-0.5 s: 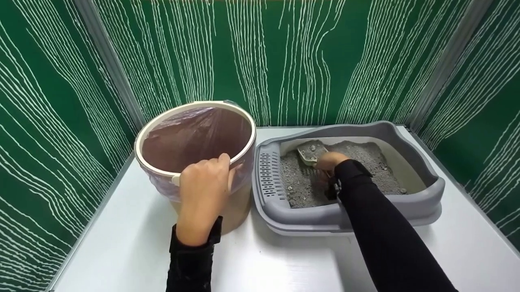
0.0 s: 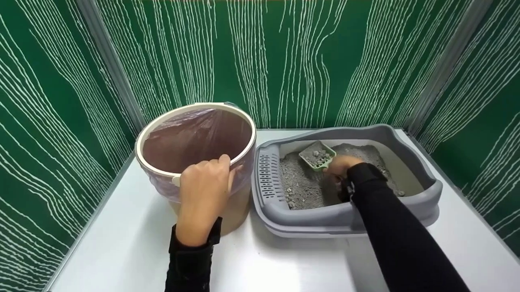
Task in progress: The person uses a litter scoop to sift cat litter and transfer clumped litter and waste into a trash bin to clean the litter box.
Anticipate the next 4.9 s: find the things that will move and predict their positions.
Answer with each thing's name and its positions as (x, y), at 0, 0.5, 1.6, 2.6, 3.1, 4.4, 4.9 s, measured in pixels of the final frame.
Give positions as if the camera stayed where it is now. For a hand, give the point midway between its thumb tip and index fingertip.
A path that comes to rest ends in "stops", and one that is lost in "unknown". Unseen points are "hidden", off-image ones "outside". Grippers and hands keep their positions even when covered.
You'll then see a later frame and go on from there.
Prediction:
green slotted litter scoop: (318, 156) (315, 156) (307, 155) (307, 128) (262, 97) (309, 113) (335, 164)
right hand: (339, 174) (336, 172) (329, 171) (329, 147) (290, 116) (336, 124) (360, 174)

